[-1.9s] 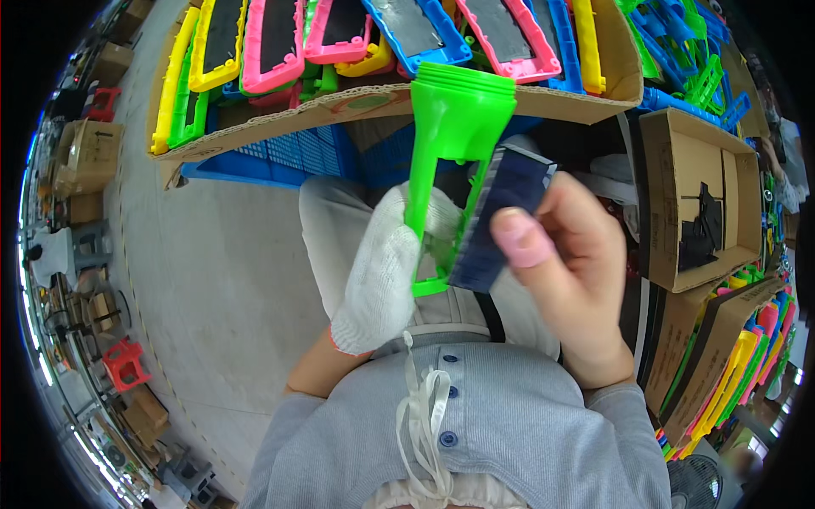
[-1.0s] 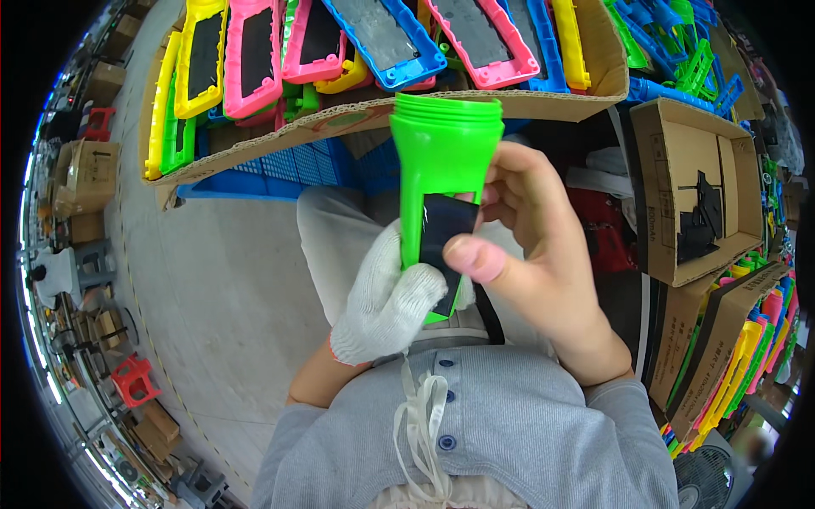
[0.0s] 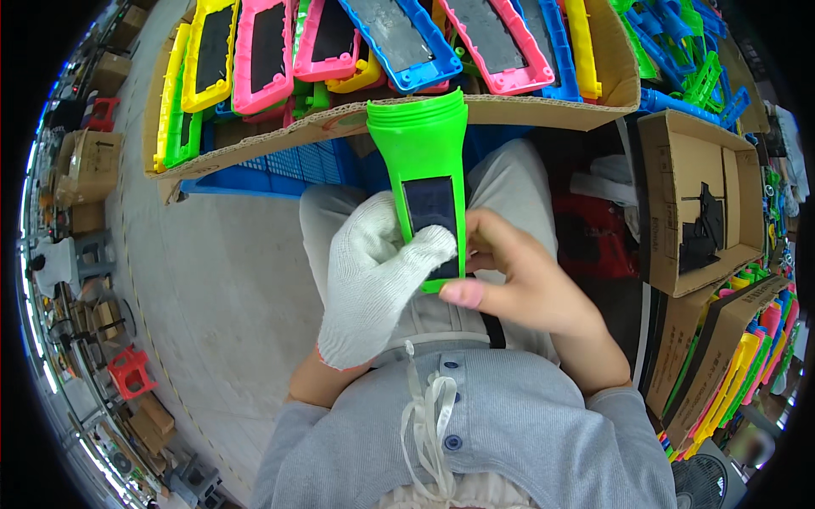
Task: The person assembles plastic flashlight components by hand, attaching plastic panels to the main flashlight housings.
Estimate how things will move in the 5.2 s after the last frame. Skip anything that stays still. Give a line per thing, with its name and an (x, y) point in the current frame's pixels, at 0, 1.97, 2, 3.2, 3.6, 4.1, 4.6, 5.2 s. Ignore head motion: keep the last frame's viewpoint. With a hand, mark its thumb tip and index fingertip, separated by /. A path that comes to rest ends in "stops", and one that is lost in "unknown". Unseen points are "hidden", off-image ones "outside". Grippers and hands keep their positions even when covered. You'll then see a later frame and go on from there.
green flashlight housing: (427, 191) (291, 18) (284, 22) (294, 27) stops
dark rectangular panel: (433, 223) (293, 22) (288, 26) (299, 31) stops
blue flashlight housing: hidden hidden hidden (500, 315) (476, 270) (470, 247) (442, 209) (450, 212)
dark rectangular panel: hidden hidden hidden hidden hidden (655, 188) (470, 242) (461, 252)
left hand: (444, 232)/(443, 206) (243, 272)/(290, 228) (245, 279)/(292, 237) (488, 316)/(498, 296) (473, 309)/(471, 278) (483, 277)/(493, 250) (403, 210)/(438, 190) (449, 242)/(451, 211)
right hand: (444, 289)/(444, 241) (304, 48)/(373, 44) (291, 59)/(369, 52) (623, 234)/(611, 220) (658, 258)/(669, 241) (704, 174)/(632, 137) (488, 245)/(502, 257) (467, 270)/(491, 273)

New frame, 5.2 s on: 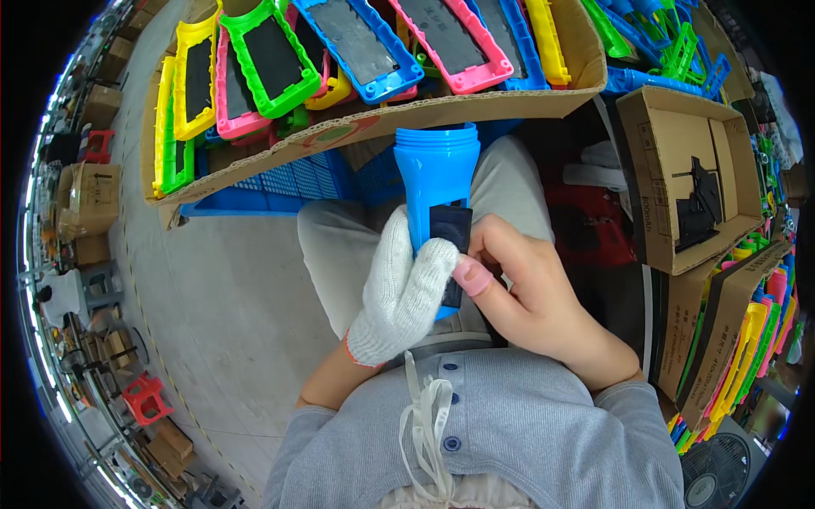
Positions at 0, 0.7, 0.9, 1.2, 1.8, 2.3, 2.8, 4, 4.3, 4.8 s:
green flashlight housing: (270, 56) (270, 56) (270, 56) (270, 56) (270, 56) (270, 56) (257, 49) (246, 50) stops
dark rectangular panel: (273, 59) (273, 59) (273, 59) (273, 59) (273, 59) (273, 59) (256, 59) (247, 60) stops
blue flashlight housing: (436, 214) (443, 227) (441, 217) (402, 199) (485, 221) (401, 227) (414, 5) outside stops
dark rectangular panel: (450, 252) (444, 263) (443, 250) (415, 231) (490, 206) (455, 98) (419, 14) outside stops
green flashlight housing: hidden hidden hidden hidden hidden hidden hidden hidden (263, 256) (440, 258)
left hand: (437, 243)/(437, 213) (462, 251)/(446, 217) (452, 239)/(438, 211) (421, 227)/(407, 196) (423, 242)/(397, 188) (418, 277)/(398, 228) (286, 126)/(277, 104) (271, 283)/(267, 261) (329, 219)/(426, 249) (446, 317)/(455, 273)
right hand: (455, 268)/(481, 270) (443, 250)/(461, 234) (445, 230)/(455, 215) (441, 282)/(445, 259) (479, 206)/(460, 188) (445, 228)/(401, 203) (460, 5)/outside unknown

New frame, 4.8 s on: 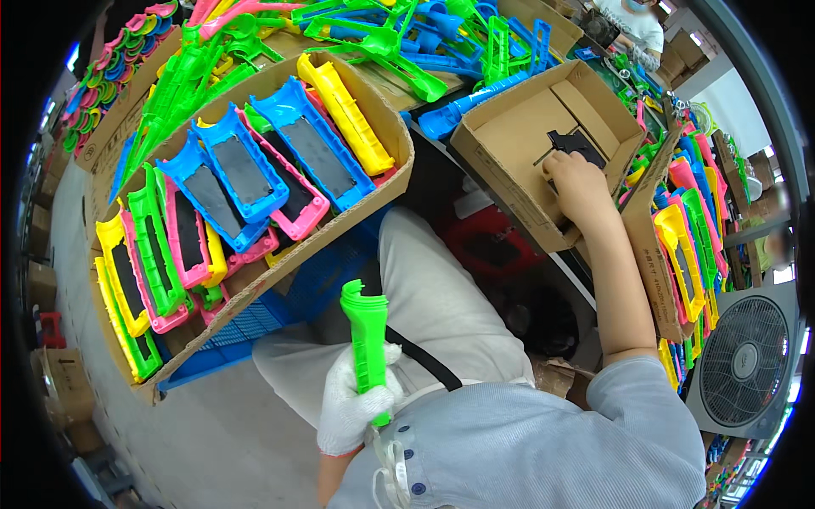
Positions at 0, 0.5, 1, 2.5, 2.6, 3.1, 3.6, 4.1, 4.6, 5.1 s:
green flashlight housing: (368, 350) (371, 364) (351, 367) (306, 370) (282, 378) (300, 376) (321, 333) stops
dark rectangular panel: hidden hidden hidden (323, 361) (306, 369) (338, 344) (341, 352) (341, 351) (341, 353) (344, 346)
left hand: (394, 392)/(388, 354) (384, 406)/(386, 361) (368, 407)/(372, 360) (345, 400)/(318, 369) (326, 397)/(297, 382) (307, 390)/(289, 367) (305, 373)/(295, 345) (293, 366)/(318, 331) (287, 369)/(327, 332) (331, 360)/(326, 341)
right hand: (566, 181)/(553, 171) (579, 186)/(579, 178) (570, 167)/(580, 157) (339, 361)/(326, 346) (332, 359)/(320, 353) (357, 377)/(354, 352) (349, 376)/(364, 364) (352, 374)/(378, 364) (349, 372)/(365, 369) (351, 373)/(364, 366)

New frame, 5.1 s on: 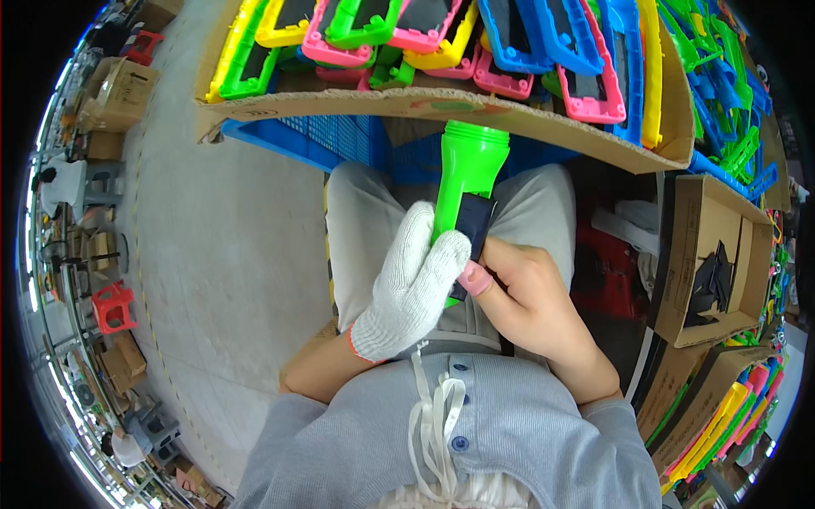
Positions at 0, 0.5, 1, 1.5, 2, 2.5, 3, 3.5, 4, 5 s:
green flashlight housing: (461, 207) (469, 225) (461, 218) (430, 205) (481, 274) (441, 240) outside outside stops
dark rectangular panel: (470, 239) (460, 253) (450, 247) (433, 232) (475, 265) (438, 239) outside outside stops
pink flashlight housing: hidden hidden hidden hidden hidden hidden hidden outside hidden (494, 240)
left hand: (447, 240)/(455, 219) (456, 252)/(462, 234) (455, 248)/(452, 235) (436, 238)/(436, 217) (447, 275)/(477, 275) (452, 279)/(459, 244) (220, 255)/(230, 200) (259, 215)/(262, 201) (274, 204)/(278, 190) (463, 273)/(481, 237)
right hand: (461, 270)/(471, 273) (471, 248)/(473, 201) (462, 222)/(471, 202) (436, 283)/(452, 255) (470, 249)/(442, 226) (421, 248)/(434, 197) outside/(574, 32) outside unknown

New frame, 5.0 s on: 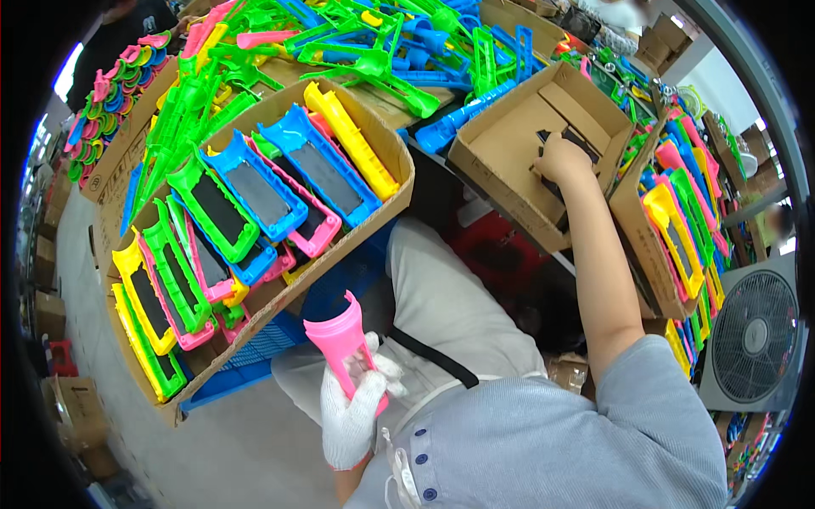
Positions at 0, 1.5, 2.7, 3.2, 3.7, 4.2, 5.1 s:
pink flashlight housing: (350, 356) (352, 357) (334, 354) (340, 408) (311, 150) (321, 157) (321, 157)
dark rectangular panel: hidden (380, 368) (359, 365) (344, 279) (334, 179) hidden hidden
pink flashlight housing: (265, 38) (265, 38) (265, 38) (265, 38) (265, 38) (272, 36) (249, 88)
left hand: (377, 376)/(369, 343) (373, 363)/(367, 336) (366, 369)/(351, 351) (355, 421)/(358, 364) (335, 404)/(332, 361) (323, 391)/(319, 366) (334, 399)/(332, 381)
right hand: (548, 159)/(554, 149) (377, 349)/(373, 322) (393, 376)/(385, 360) (395, 423)/(370, 407) (313, 158)/(363, 156) (279, 50)/(286, 44) (265, 103)/(266, 95)

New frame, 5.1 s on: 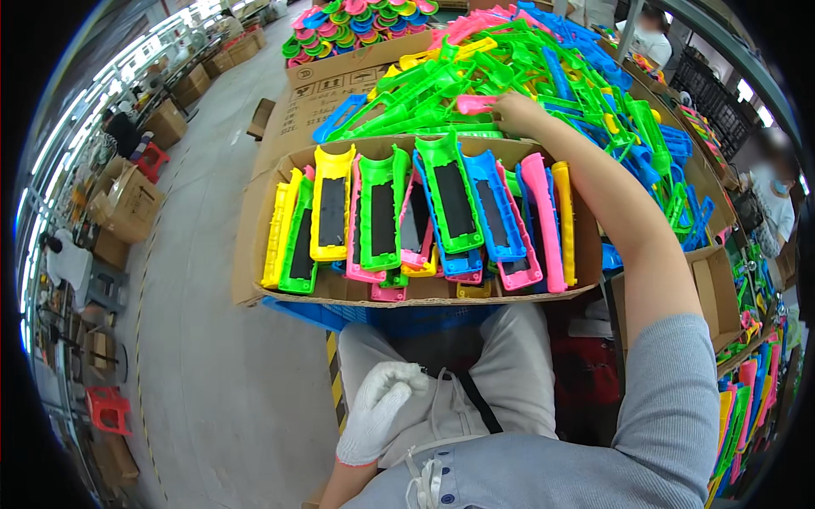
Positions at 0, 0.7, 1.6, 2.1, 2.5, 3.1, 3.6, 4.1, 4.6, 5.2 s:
pink flashlight housing: (486, 106) (532, 351) (462, 379) (445, 361) (458, 363) (486, 368) (482, 360) (484, 353) (478, 358) (483, 365)
dark rectangular panel: hidden hidden (704, 244) (485, 374) (465, 378) (470, 393) (470, 379) (467, 373) (465, 376) (460, 379)
left hand: (407, 390)/(414, 376) (487, 398)/(490, 381) (459, 395)/(459, 397) (437, 359)/(455, 360) (449, 364)/(462, 348) (474, 388)/(475, 360) (476, 375)/(473, 356) (476, 370)/(475, 353) (468, 378)/(469, 356) (471, 384)/(474, 354)
right hand: (494, 128)/(497, 122) (526, 404)/(515, 382) (706, 234)/(717, 235) (491, 385)/(483, 379) (456, 401)/(477, 401) (475, 378)/(474, 352) (471, 365)/(473, 336) (466, 352)/(469, 332) (471, 370)/(464, 339) (457, 367)/(455, 339)

